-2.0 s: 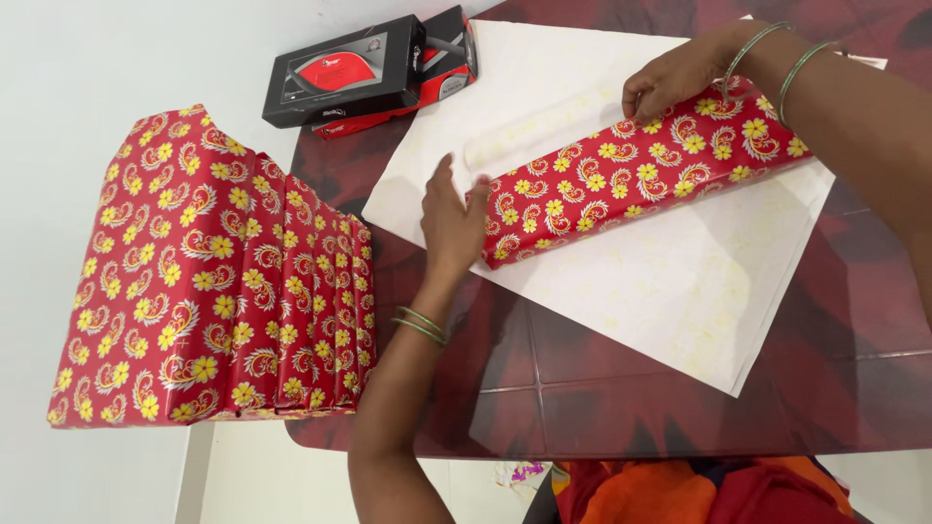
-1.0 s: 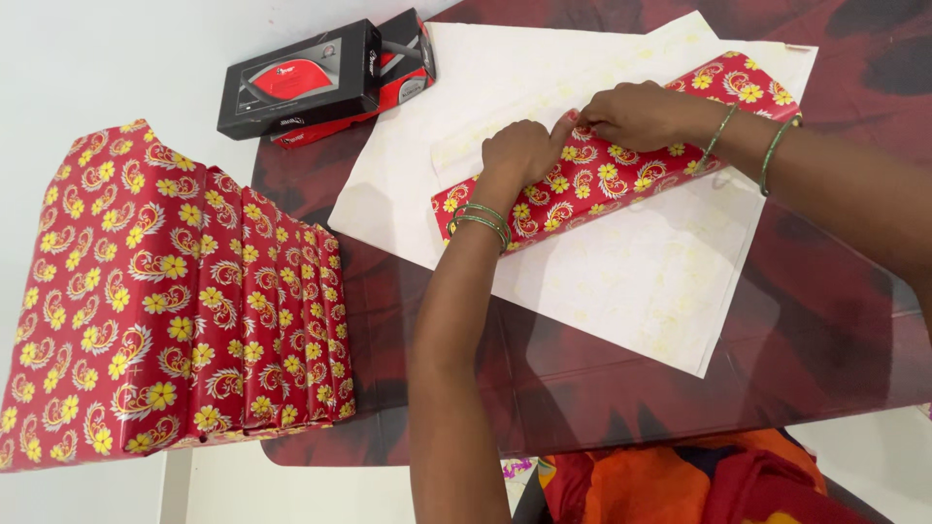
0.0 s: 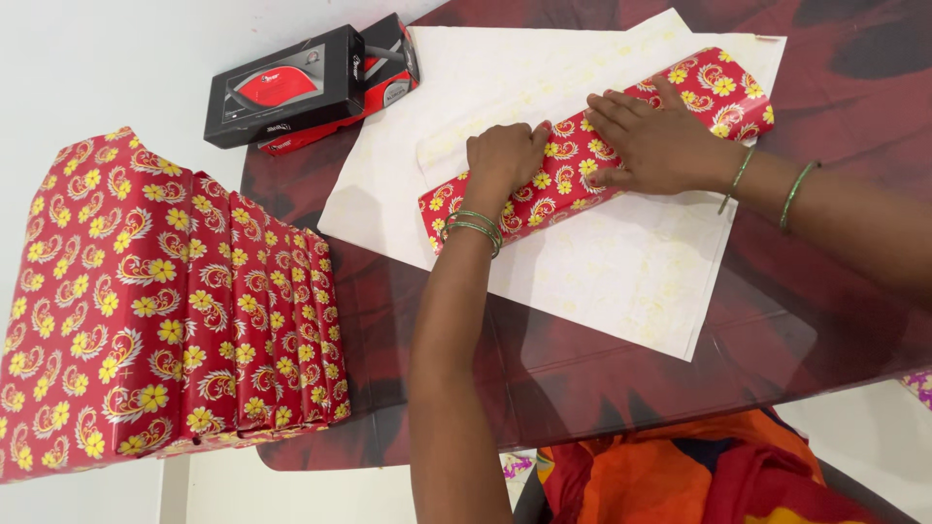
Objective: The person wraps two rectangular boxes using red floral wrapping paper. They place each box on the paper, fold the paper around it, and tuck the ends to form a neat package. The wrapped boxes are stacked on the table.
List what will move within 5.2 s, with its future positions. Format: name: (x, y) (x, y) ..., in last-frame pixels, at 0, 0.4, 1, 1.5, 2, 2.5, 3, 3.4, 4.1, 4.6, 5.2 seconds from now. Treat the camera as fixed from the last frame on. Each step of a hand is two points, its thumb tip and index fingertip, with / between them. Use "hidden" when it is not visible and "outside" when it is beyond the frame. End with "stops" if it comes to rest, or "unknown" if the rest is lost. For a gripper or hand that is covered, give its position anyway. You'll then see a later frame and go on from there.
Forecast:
box wrapped in red floral paper: (594, 154) (595, 156) (594, 158) (596, 159) (591, 154) (564, 99) (558, 95) (567, 106) (580, 121) (546, 109) (595, 177)
left hand: (548, 125)/(528, 154) (539, 112)/(523, 140) (538, 124)/(519, 146) (538, 134)/(520, 147) (582, 226)/(554, 167) (534, 142)/(529, 93) (607, 166)/(583, 158) (588, 148)/(573, 138) (566, 147)/(537, 124) (538, 135)/(498, 66) (562, 242)/(578, 204)
right hand: (596, 179)/(592, 110) (586, 222)/(554, 124) (595, 222)/(557, 131) (638, 205)/(603, 130) (631, 191)/(596, 126) (611, 114)/(578, 65) (591, 78)/(567, 40) (598, 83)/(587, 49) (633, 104)/(626, 102) (602, 156)/(588, 133) (618, 201)/(602, 175)

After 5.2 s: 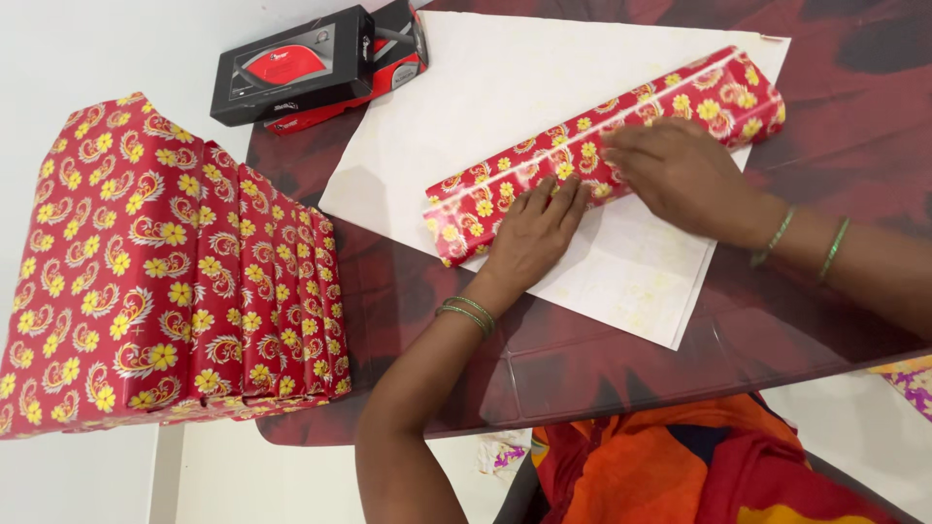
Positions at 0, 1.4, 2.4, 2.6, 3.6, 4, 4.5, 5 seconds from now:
box wrapped in red floral paper: (600, 154) (589, 161) (567, 167) (562, 157) (557, 160) (560, 159) (553, 155) (562, 154)
left hand: (565, 220)/(582, 182) (545, 228)/(548, 169) (529, 152)/(539, 134) (525, 168)/(531, 153) (555, 243)/(568, 176) (556, 258)/(570, 176) (565, 256)/(602, 194) (562, 261)/(616, 202)
right hand: (622, 178)/(607, 152) (648, 130)/(643, 85) (629, 186)/(573, 182) (629, 205)/(585, 184) (625, 228)/(573, 208) (630, 238)/(580, 212) (631, 247)/(616, 219) (647, 285)/(652, 240)

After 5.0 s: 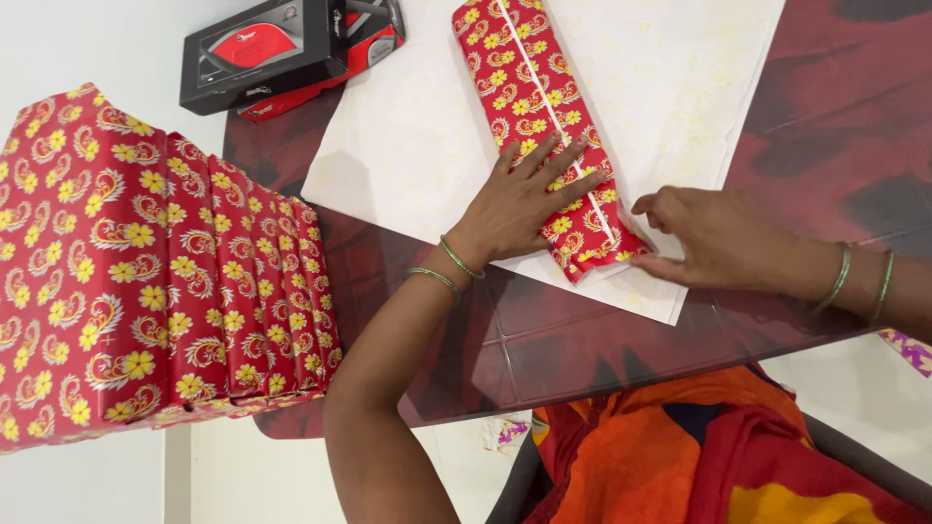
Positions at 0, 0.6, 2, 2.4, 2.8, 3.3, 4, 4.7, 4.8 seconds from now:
left hand: (552, 241)/(605, 176) (560, 248)/(605, 174) (554, 234)/(557, 224) (550, 239)/(563, 222) (555, 259)/(571, 230) (567, 302)/(582, 249) (548, 260)/(558, 242) (552, 257)/(561, 244) (548, 250)/(556, 240)
right hand: (639, 261)/(644, 214) (634, 262)/(627, 256) (624, 217)/(606, 212) (629, 217)/(598, 212) (641, 235)/(589, 224) (645, 279)/(590, 239) (632, 248)/(599, 233) (628, 258)/(596, 224) (623, 254)/(594, 222)

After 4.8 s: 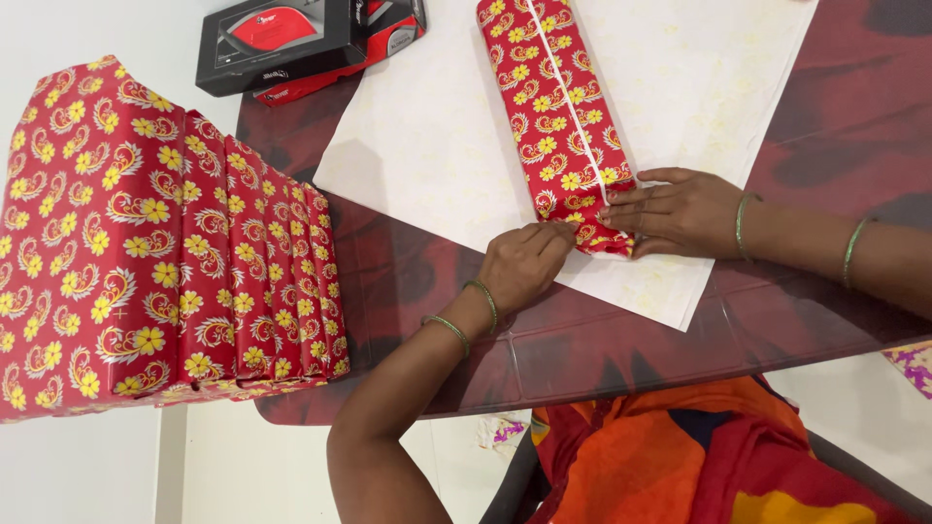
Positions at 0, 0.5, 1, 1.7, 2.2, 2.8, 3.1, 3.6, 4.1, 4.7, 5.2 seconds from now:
box wrapped in red floral paper: (555, 116) (558, 111) (553, 102) (552, 99) (552, 97) (554, 102) (556, 99) (552, 93) stops
left hand: (561, 248)/(570, 238) (562, 239)/(568, 212) (563, 222)/(564, 210) (563, 212)/(552, 197) (570, 191)/(545, 171) (566, 183)/(542, 168) (558, 181)/(540, 153) (558, 174)/(544, 124) (559, 179)/(536, 122) (557, 165)/(523, 127) (558, 162)/(526, 143)
right hand: (636, 256)/(609, 222) (635, 218)/(611, 213) (625, 217)/(614, 197) (621, 184)/(617, 171) (609, 170)/(612, 166) (607, 174)/(625, 151) (605, 170)/(621, 152) (605, 210)/(579, 183) (603, 221)/(571, 184) (599, 203)/(573, 166) (600, 160)/(609, 124)

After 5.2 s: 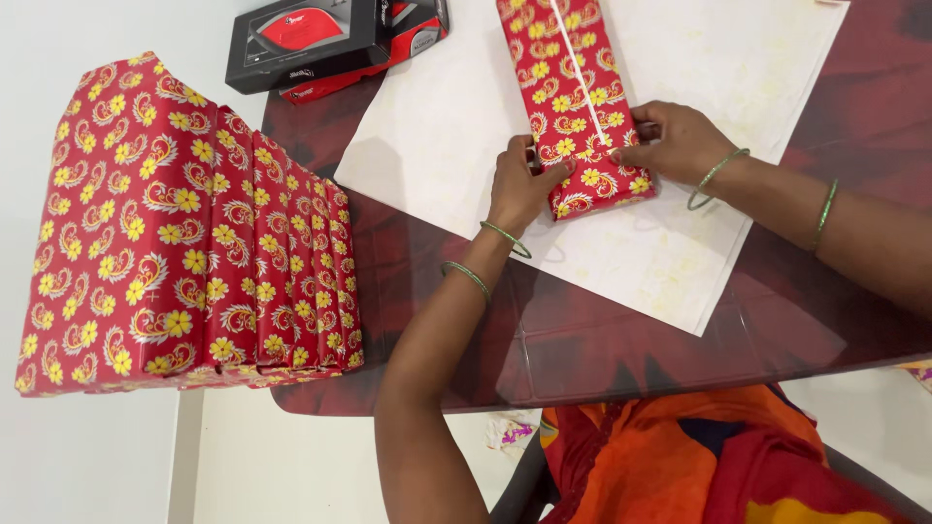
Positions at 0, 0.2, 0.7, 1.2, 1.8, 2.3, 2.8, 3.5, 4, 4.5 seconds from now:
box wrapped in red floral paper: (571, 90) (570, 73) (556, 61) (625, 110) (620, 112) (620, 116) (617, 112) (620, 106) stops
left hand: (573, 162)/(543, 143) (574, 159)/(525, 115) (576, 88)/(552, 54) (572, 111)/(587, 85) (541, 166)/(567, 116) (566, 195)/(597, 142) (593, 202)/(618, 132) (601, 192)/(633, 121) (581, 163)/(612, 118) (583, 173)/(618, 118)
right hand: (615, 162)/(626, 127) (625, 155)/(641, 82) (630, 51)/(629, 10) (676, 39)/(653, 30) (697, 123)/(665, 90) (688, 191)/(653, 149) (670, 187)/(634, 146) (660, 182)/(633, 131) (684, 168)/(649, 117) (662, 169)/(637, 117)

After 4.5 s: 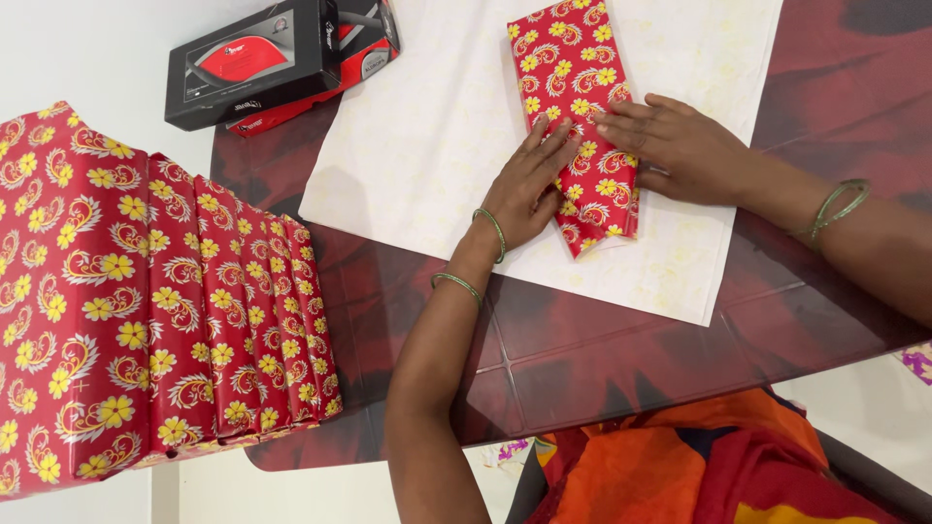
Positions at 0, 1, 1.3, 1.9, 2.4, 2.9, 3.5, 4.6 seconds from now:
left hand: (550, 192)/(579, 136) (561, 183)/(583, 150) (564, 186)/(582, 152) (571, 177)/(596, 133) (571, 172)/(594, 133) (581, 194)/(591, 125) (588, 232)/(604, 214) (639, 280)/(617, 226)
right hand: (631, 182)/(599, 132) (627, 175)/(594, 152) (633, 187)/(595, 151) (642, 171)/(606, 143) (642, 168)/(609, 146) (634, 177)/(602, 152) (632, 181)/(599, 154) (644, 201)/(583, 178)

